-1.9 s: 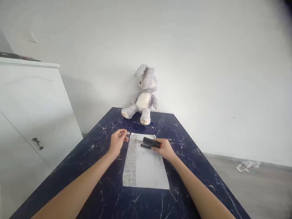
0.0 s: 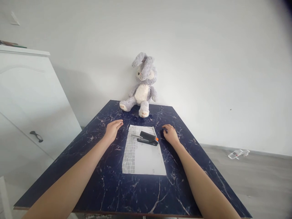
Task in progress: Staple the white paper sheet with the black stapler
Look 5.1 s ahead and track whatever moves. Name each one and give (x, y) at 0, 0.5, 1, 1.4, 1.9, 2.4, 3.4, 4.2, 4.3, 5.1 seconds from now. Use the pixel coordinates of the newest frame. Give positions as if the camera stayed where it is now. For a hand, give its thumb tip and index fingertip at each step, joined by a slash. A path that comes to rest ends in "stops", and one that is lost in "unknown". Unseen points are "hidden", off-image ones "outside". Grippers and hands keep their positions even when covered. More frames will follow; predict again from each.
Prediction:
black stapler: (148, 139) (148, 139) (148, 139) (148, 139) (148, 139) (148, 139) (147, 139) (146, 139) (145, 141) (165, 134)
left hand: (122, 122)/(122, 121) (138, 136)/(138, 133) (139, 138)/(139, 135) (133, 137)/(135, 136) (135, 134)/(136, 134) (135, 136)/(137, 136) (136, 137)/(138, 137) (137, 141)/(138, 136) stops
right hand: (166, 131)/(162, 128) (166, 132)/(161, 130) (166, 133)/(161, 131) (157, 130)/(155, 131) (152, 131)/(151, 135) (152, 131)/(151, 136) (152, 132)/(151, 136) (145, 141)/(146, 137) (145, 143)/(145, 139) (164, 133)/(164, 131)

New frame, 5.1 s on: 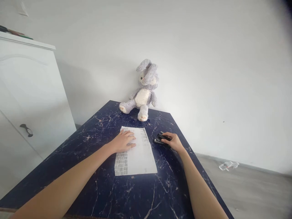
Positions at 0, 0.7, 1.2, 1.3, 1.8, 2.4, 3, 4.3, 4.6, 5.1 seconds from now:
black stapler: (163, 139) (150, 142) (145, 143) (144, 141) (158, 137) (141, 151) (146, 162) stops
white paper sheet: (136, 152) (133, 152) (131, 154) (132, 153) (136, 155) (136, 155) (160, 170) (135, 165) (142, 166) (143, 161)
left hand: (136, 146)/(137, 140) (141, 157)/(147, 149) (141, 158)/(147, 150) (141, 158)/(147, 150) (141, 158)/(148, 151) (123, 125)/(124, 132) (123, 124)/(123, 130) (123, 124)/(121, 132) (135, 144)/(138, 141) (135, 143)/(137, 140)
right hand: (162, 139)/(162, 137) (151, 137)/(151, 134) (147, 137)/(145, 136) (145, 138)/(145, 139) (157, 139)/(161, 141) (142, 153)/(141, 151) (157, 138)/(159, 132) (140, 145)/(134, 138) (143, 146)/(137, 139) (155, 147)/(153, 145)

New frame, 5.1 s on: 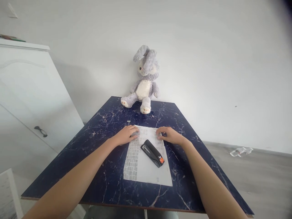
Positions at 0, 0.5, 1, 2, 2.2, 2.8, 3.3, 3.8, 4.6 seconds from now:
black stapler: (153, 153) (152, 150) (150, 141) (147, 137) (145, 132) (150, 133) (149, 136) (145, 135) (151, 137)
left hand: (138, 136)/(140, 133) (138, 140)/(141, 131) (138, 137)/(141, 131) (135, 125)/(137, 127) (132, 121)/(137, 124) (138, 141)/(133, 140) (137, 144)/(138, 145) (142, 139)/(137, 137) (128, 127)/(129, 128)
right hand: (158, 138)/(157, 136) (153, 153)/(154, 148) (150, 141)/(143, 133) (151, 140)/(143, 135) (155, 133)/(143, 126) (150, 136)/(152, 136) (148, 134)/(147, 131) (142, 141)/(140, 140) (167, 126)/(165, 124)

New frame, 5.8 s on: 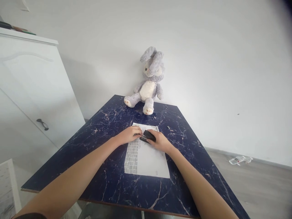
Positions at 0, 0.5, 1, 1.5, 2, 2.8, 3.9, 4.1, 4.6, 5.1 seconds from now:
black stapler: (148, 137) (152, 141) (164, 132) (160, 140) (160, 140) (154, 143) (146, 132) (129, 142) (165, 158) (165, 158)
white paper sheet: (146, 153) (146, 153) (146, 153) (137, 150) (136, 147) (133, 150) (132, 151) (132, 151) (132, 151) (162, 165)
left hand: (142, 136)/(143, 138) (143, 144)/(144, 137) (145, 144)/(149, 137) (147, 149)/(152, 140) (149, 154)/(153, 141) (149, 156)/(150, 138) (126, 117)/(129, 122) (118, 114)/(119, 120) (123, 116)/(124, 123) (113, 114)/(116, 120)
right hand: (148, 140)/(146, 133) (150, 144)/(148, 138) (163, 133)/(162, 127) (157, 144)/(154, 138) (157, 144)/(154, 139) (154, 131)/(150, 129) (147, 136)/(148, 134) (132, 146)/(128, 137) (182, 149)/(176, 136) (152, 131)/(156, 126)

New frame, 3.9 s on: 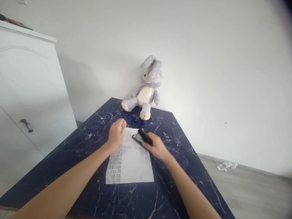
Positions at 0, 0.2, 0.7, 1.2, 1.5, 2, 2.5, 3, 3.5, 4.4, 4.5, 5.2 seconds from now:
black stapler: (143, 139) (126, 149) (161, 166) (161, 166) (161, 166) (161, 166) (161, 166) (146, 146) (147, 147) (144, 137) (142, 137) (148, 153)
white paper sheet: (130, 157) (130, 157) (130, 157) (159, 173) (122, 166) (127, 168) (151, 160) stops
left hand: (124, 123)/(126, 127) (115, 119)/(116, 125) (121, 122)/(121, 128) (110, 119)/(113, 125) (99, 117)/(103, 121) (105, 117)/(108, 123) (136, 159)/(143, 143) (131, 152)/(138, 138) (131, 153)/(138, 137) (133, 129)/(133, 131) (134, 131)/(133, 132) (139, 143)/(141, 142)
right hand: (145, 143)/(146, 141) (129, 153)/(125, 143) (178, 157)/(173, 144) (149, 137)/(152, 132) (120, 130)/(124, 124) (128, 142)/(121, 137) (150, 140)/(148, 140) (149, 147)/(147, 144) (158, 149)/(148, 143) (154, 140)/(145, 135) (152, 141)/(142, 137) (148, 157)/(151, 152)

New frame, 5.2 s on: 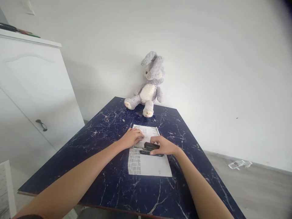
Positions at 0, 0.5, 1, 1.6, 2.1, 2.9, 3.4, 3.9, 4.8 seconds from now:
black stapler: (151, 149) (152, 149) (152, 149) (150, 149) (151, 142) stops
left hand: (142, 139)/(144, 138) (147, 138)/(145, 136) (123, 124)/(125, 120) (126, 125)/(128, 126) (137, 125)/(139, 126) (132, 122)/(134, 120) (131, 121)/(132, 120) (142, 133)/(142, 132) (144, 142)/(143, 140)
right hand: (151, 152)/(154, 148) (147, 141)/(145, 138) (171, 132)/(170, 132) (150, 155)/(145, 144) (151, 144)/(153, 143) stops

